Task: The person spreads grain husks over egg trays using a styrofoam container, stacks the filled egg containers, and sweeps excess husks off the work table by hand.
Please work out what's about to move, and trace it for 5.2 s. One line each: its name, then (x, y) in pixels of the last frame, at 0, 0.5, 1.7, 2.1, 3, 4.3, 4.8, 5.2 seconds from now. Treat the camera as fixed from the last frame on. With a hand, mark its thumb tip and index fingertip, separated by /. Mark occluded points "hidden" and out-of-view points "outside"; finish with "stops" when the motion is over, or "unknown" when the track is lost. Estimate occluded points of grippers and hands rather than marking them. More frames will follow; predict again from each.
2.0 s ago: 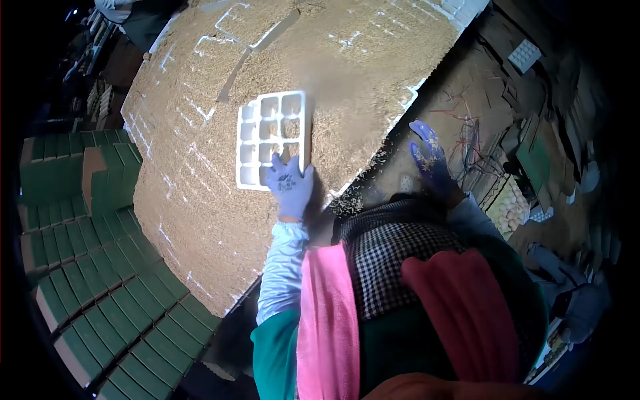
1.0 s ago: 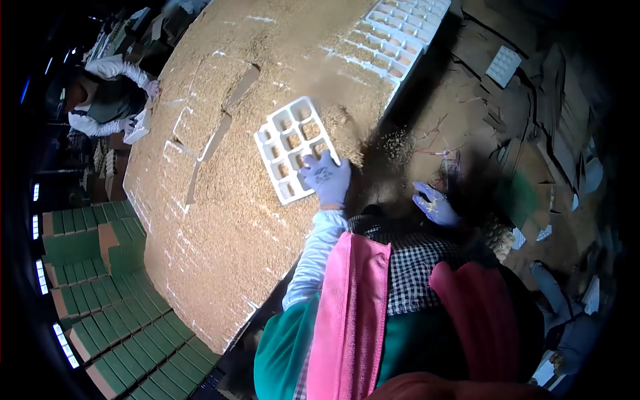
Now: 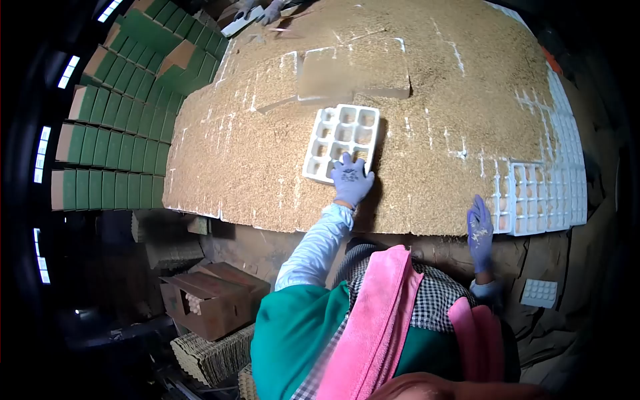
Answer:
empty white styrofoam egg tray: (342, 145) (318, 146) (318, 146) (318, 146) (318, 146) (328, 96) (444, 68) (329, 102)
husk-filled foam egg tray: (276, 83) (281, 81) (216, 178) (208, 172) (203, 156) stops
husk-filled foam egg tray: (328, 74) (328, 74) (252, 160) stops
husk-filled foam egg tray: (381, 68) (383, 68) (307, 74) (329, 73) (247, 108) (222, 173) stops
left hand: (371, 174)/(360, 164) (257, 96)/(254, 99) (203, 201)/(201, 193) (197, 177)/(193, 170) (217, 121)/(220, 120) (210, 169)/(202, 161) (318, 168)/(306, 152) (321, 145)/(311, 118)
right hand: (470, 213)/(476, 200) (401, 84)/(411, 84) (271, 174)/(272, 161) (336, 76)/(350, 81) (267, 122)/(288, 99) (324, 121)/(324, 95) (416, 75)/(434, 62) (334, 130)/(327, 105)

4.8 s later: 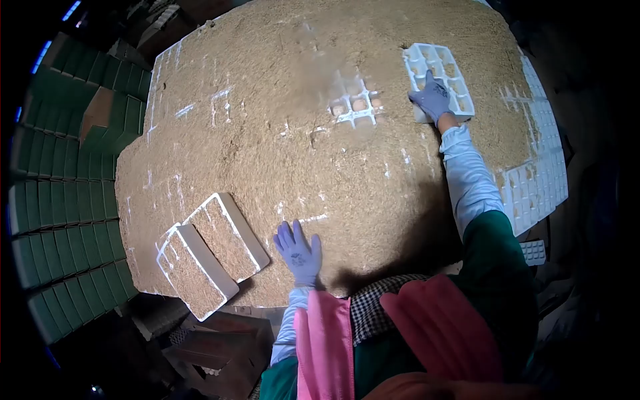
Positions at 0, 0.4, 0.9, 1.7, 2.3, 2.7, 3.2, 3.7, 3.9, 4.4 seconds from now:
empty white styrofoam egg tray: (439, 82) (315, 156) (179, 166) (393, 97) (430, 194) (454, 163) (427, 76) (428, 25) (482, 54) (448, 94)
left hand: (316, 237)/(295, 222) (321, 219)/(301, 190) (201, 153)/(187, 149) (432, 124)/(420, 112) (470, 210)/(456, 193) (494, 184)/(483, 168) (473, 95)/(457, 84) (455, 43)/(451, 30) (504, 76)/(505, 69) (476, 117)/(473, 93)
right hand: (411, 96)/(429, 75) (333, 197)/(315, 162) (450, 204)/(462, 191) (455, 212)/(465, 204) (520, 255)/(521, 247) (540, 238)/(544, 229) (533, 197)/(541, 191) (532, 195)/(540, 187) (529, 199)/(536, 193) (554, 216)/(559, 214)

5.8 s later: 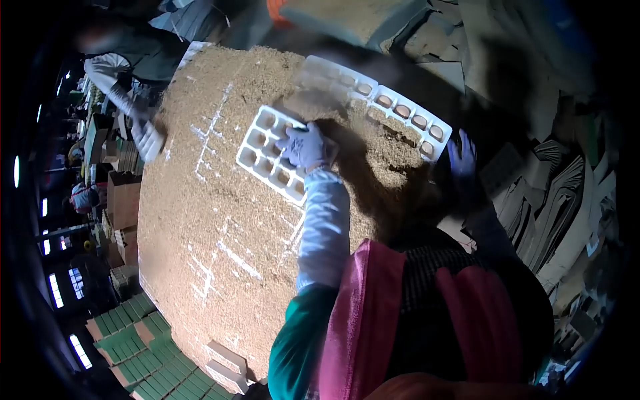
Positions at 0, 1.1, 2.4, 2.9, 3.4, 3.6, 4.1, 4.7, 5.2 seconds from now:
empty white styrofoam egg tray: (282, 155) (228, 75) (399, 155) (350, 104) (328, 328) (307, 354) (330, 331) hidden hidden
left hand: (311, 123)/(289, 130) (253, 73)/(244, 71) (428, 181)/(418, 159) (393, 101)/(376, 98) (342, 308)/(327, 313) (308, 332)/(296, 338) (356, 318)/(337, 319) (379, 245)/(354, 258) (354, 262)/(356, 249)
right hand: (449, 147)/(457, 132) (436, 134)/(434, 128) (451, 107)/(433, 108) (436, 120)/(426, 118) (439, 135)/(430, 110) (436, 134)/(427, 109) (429, 125)/(422, 114) (419, 125)/(415, 124) (428, 123)/(419, 124)

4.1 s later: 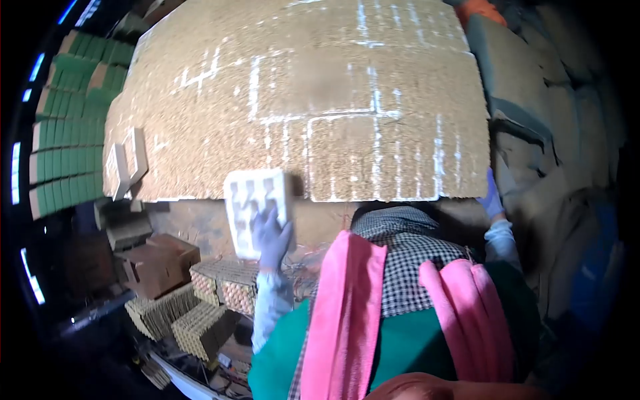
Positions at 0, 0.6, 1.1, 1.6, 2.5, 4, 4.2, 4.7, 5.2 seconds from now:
row of husk-filled foam trays: (398, 158) (406, 158) (403, 161) (301, 128) (159, 116) stops
row of husk-filled foam trays: (385, 85) (385, 85) (385, 85) (385, 85) (400, 90) (223, 93) (209, 88) (217, 74) (217, 74)
left hand: (291, 225)/(274, 210) (364, 196)/(335, 183) (341, 184)/(348, 179) (234, 164)/(243, 154) (338, 114)/(347, 120) (161, 139)/(171, 140) (159, 96)/(152, 98) (227, 45)/(228, 44) (219, 43)/(221, 38)
right hand: (480, 177)/(480, 168) (478, 168)/(472, 165) (484, 174)/(476, 169) (410, 142)/(409, 133) (482, 87)/(483, 90) (258, 70)/(278, 75) (258, 80)/(277, 79) (311, 37)/(319, 17) (228, 42)/(223, 36)

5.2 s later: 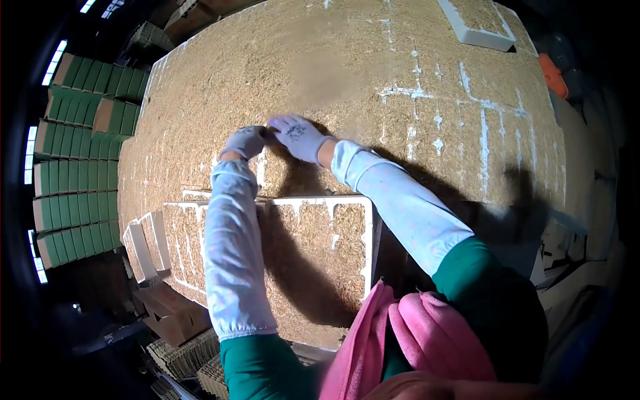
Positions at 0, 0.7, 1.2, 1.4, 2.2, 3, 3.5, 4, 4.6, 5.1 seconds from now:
husk-filled foam egg tray: (155, 240) (155, 240) (155, 240) (155, 240) (155, 240) (155, 240) (159, 248) (273, 336) (298, 329) (320, 321)
husk-filled foam egg tray: (137, 251) (137, 251) (137, 251) (137, 251) (137, 251) (136, 256) (146, 249) (197, 297) (230, 305) (230, 305)
row of husk-filled foam trays: (485, 150) (478, 148) (487, 152) (496, 166) (267, 254) (225, 260) stops
left hand: (267, 141)/(269, 126) (456, 206)/(451, 208) (424, 170)/(428, 166) (446, 180)/(432, 175) (177, 284)/(178, 273) (126, 279)/(127, 274) (140, 274)/(140, 263) (176, 304)/(177, 294) (143, 274)/(144, 263) (136, 256)/(139, 254)
right hand: (283, 142)/(274, 125) (565, 185)/(555, 175) (562, 193)/(556, 183) (562, 212)/(554, 202) (427, 319)/(435, 287) (167, 284)/(159, 274) (155, 271)/(169, 266) (238, 368)/(252, 362) (213, 335)/(219, 331) (141, 269)/(152, 265)

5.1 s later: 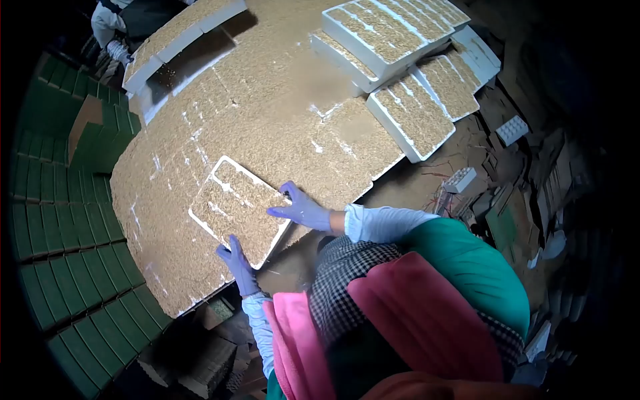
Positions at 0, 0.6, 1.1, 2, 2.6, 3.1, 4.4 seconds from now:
husk-filled foam egg tray: (240, 212) (453, 98) (446, 95) stops
row of husk-filled foam trays: (205, 255) (205, 255) (205, 255) (208, 262) (230, 229) (295, 169) (277, 170)
husk-filled foam egg tray: hidden hidden (201, 171) (201, 171) (201, 171) hidden (216, 173)
left hand: (232, 235)/(229, 242) (275, 233)/(259, 229) (185, 316)/(190, 313) (175, 307)/(179, 297) (183, 291)/(193, 279) (227, 235)/(227, 225) (151, 255)/(156, 259)
right hand: (272, 211)/(283, 193) (484, 121)/(478, 117) (304, 240)/(303, 246) (232, 266)/(234, 268) (296, 239)/(292, 230) (376, 166)/(373, 180) (205, 199)/(212, 200)

